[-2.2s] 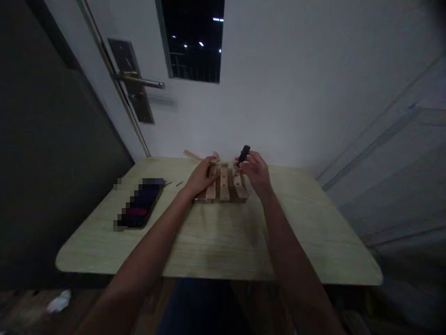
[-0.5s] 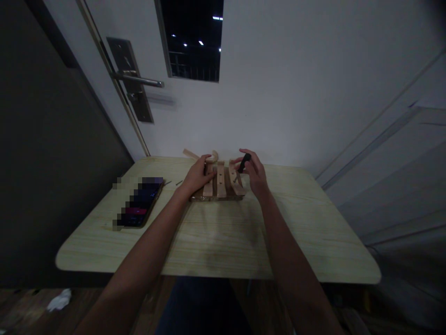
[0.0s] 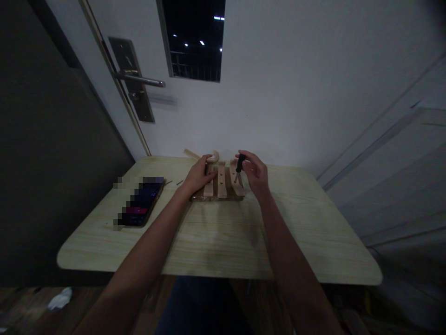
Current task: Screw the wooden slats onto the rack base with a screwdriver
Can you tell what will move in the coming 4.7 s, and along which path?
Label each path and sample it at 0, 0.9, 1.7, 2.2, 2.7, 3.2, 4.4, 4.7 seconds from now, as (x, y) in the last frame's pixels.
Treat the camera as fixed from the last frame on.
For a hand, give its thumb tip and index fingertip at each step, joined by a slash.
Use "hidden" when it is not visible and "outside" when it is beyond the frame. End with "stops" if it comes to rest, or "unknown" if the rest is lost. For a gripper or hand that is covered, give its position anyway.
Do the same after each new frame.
black-handled screwdriver: (239, 167) (240, 167) (241, 165) (241, 166) (247, 162) (244, 163) (244, 164) (263, 163)
right hand: (244, 162)/(239, 153) (243, 163)/(239, 151) (236, 165)/(241, 149) (236, 167)/(242, 151) (244, 162)/(250, 149) (240, 164)/(246, 149) (236, 165)/(242, 152) (261, 158)/(269, 146)

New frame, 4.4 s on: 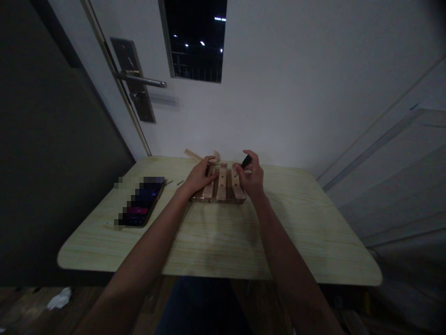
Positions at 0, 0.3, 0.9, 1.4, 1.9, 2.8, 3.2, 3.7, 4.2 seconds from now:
black-handled screwdriver: (244, 165) (264, 163) (246, 172) (254, 168) hidden hidden hidden hidden hidden
wooden rack base with slats: (220, 187) (219, 187) (218, 178) (224, 168) (211, 161) stops
left hand: (217, 174)/(216, 159) (213, 167)/(216, 161) (208, 163)/(210, 150) (213, 163)/(208, 158) (201, 159)/(195, 156) stops
right hand: (236, 165)/(243, 152) (261, 159)/(270, 147) (233, 176)/(237, 167) (241, 169)/(248, 159) (215, 181)/(221, 173) (203, 190)/(207, 179) (212, 180)/(215, 174) (229, 177)/(233, 171) (218, 182)/(220, 175)

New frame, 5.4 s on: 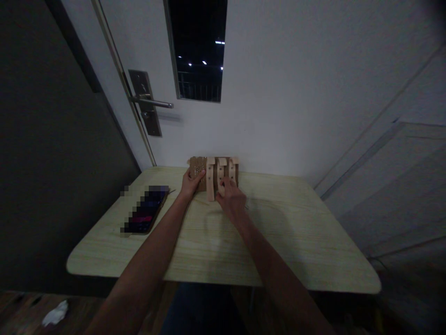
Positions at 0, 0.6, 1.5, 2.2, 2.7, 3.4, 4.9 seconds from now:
black-handled screwdriver: hidden hidden (244, 184) (247, 175) (238, 174) (232, 172) (232, 165)
wooden rack base with slats: (214, 174) (214, 174) (217, 186) (226, 199) (229, 190) stops
curved wooden slat: (198, 165) (198, 165) (198, 165) (198, 165) (198, 165) (204, 160) (210, 174)
left hand: (205, 171)/(200, 167) (204, 171)/(199, 167) (206, 171)/(200, 169) (215, 182)/(210, 186) (204, 172)/(208, 171) (206, 174)/(207, 174) (213, 174)/(214, 173)
right hand: (221, 193)/(221, 183) (231, 180)/(232, 178) (236, 181)/(237, 189) (249, 157)/(243, 171) (235, 165)/(235, 175) (229, 165)/(231, 175) (232, 158)/(232, 166)

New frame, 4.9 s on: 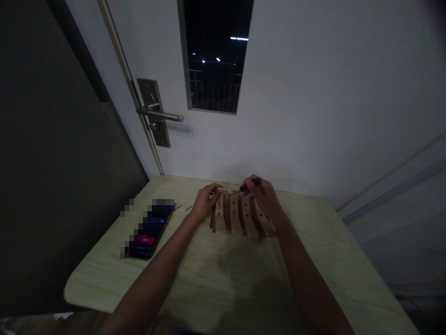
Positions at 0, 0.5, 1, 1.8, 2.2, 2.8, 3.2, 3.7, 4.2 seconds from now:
black-handled screwdriver: (246, 187) (243, 191) (233, 208) (235, 208) (234, 209) (231, 210) (226, 202) stops
left hand: (222, 191)/(223, 189) (223, 190)/(224, 190) (222, 194)/(219, 193) (227, 196)/(219, 197) (224, 196)/(219, 196) (223, 195)/(218, 196) (223, 190)/(218, 191) stops
right hand: (246, 181)/(245, 188) (236, 192)/(237, 196) (226, 212)/(224, 211) (229, 218)/(227, 207) (226, 220)/(227, 208) (224, 218)/(225, 208) (219, 210)/(220, 201) stops

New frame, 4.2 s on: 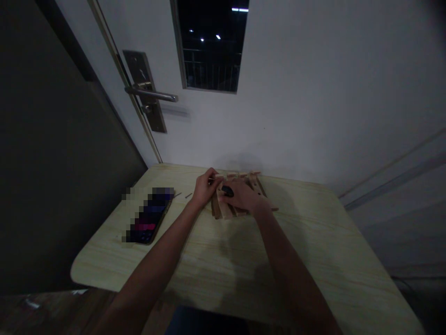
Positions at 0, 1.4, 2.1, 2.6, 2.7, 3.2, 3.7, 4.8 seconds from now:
black-handled screwdriver: (227, 191) (261, 189) (261, 188) (256, 173) (251, 171) (231, 173) (238, 172) (234, 173)
small metal screw: (188, 195) (188, 195) (188, 195) (191, 190) (192, 189) (195, 184) (216, 183) hidden
left hand: (223, 179)/(218, 180) (222, 191)/(220, 184) (222, 192)/(221, 184) (194, 189)/(199, 187) (191, 193)/(194, 193) (195, 191)/(196, 186) (216, 185)/(218, 182) (218, 195)/(219, 185)
right hand: (222, 198)/(220, 191) (258, 194)/(259, 194) (258, 193)/(258, 193) (252, 180)/(251, 178) (246, 175)/(242, 171) (229, 170)/(230, 168) (237, 167)/(237, 169) (231, 168)/(233, 170)

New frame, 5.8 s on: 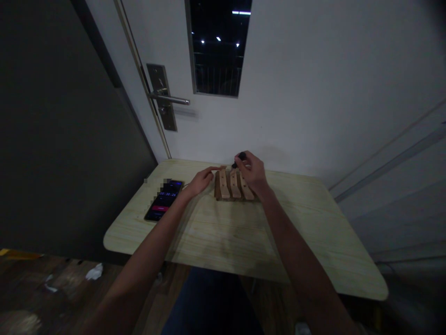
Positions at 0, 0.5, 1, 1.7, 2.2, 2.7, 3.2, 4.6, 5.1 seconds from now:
left hand: (213, 174)/(219, 170) (212, 174)/(214, 167) (211, 172)/(218, 172) (223, 181)/(223, 175) (214, 170)/(221, 167) (215, 179)/(219, 179) (216, 183)/(219, 184) (216, 176)/(221, 173) (220, 175)/(226, 171)
right hand: (235, 159)/(236, 161) (235, 158)/(237, 160) (228, 164)/(230, 164) (228, 165)/(230, 167) (229, 163)/(231, 163) (230, 165)/(232, 165) (229, 166)/(230, 167) (229, 164)/(231, 165) (230, 162)/(232, 164)

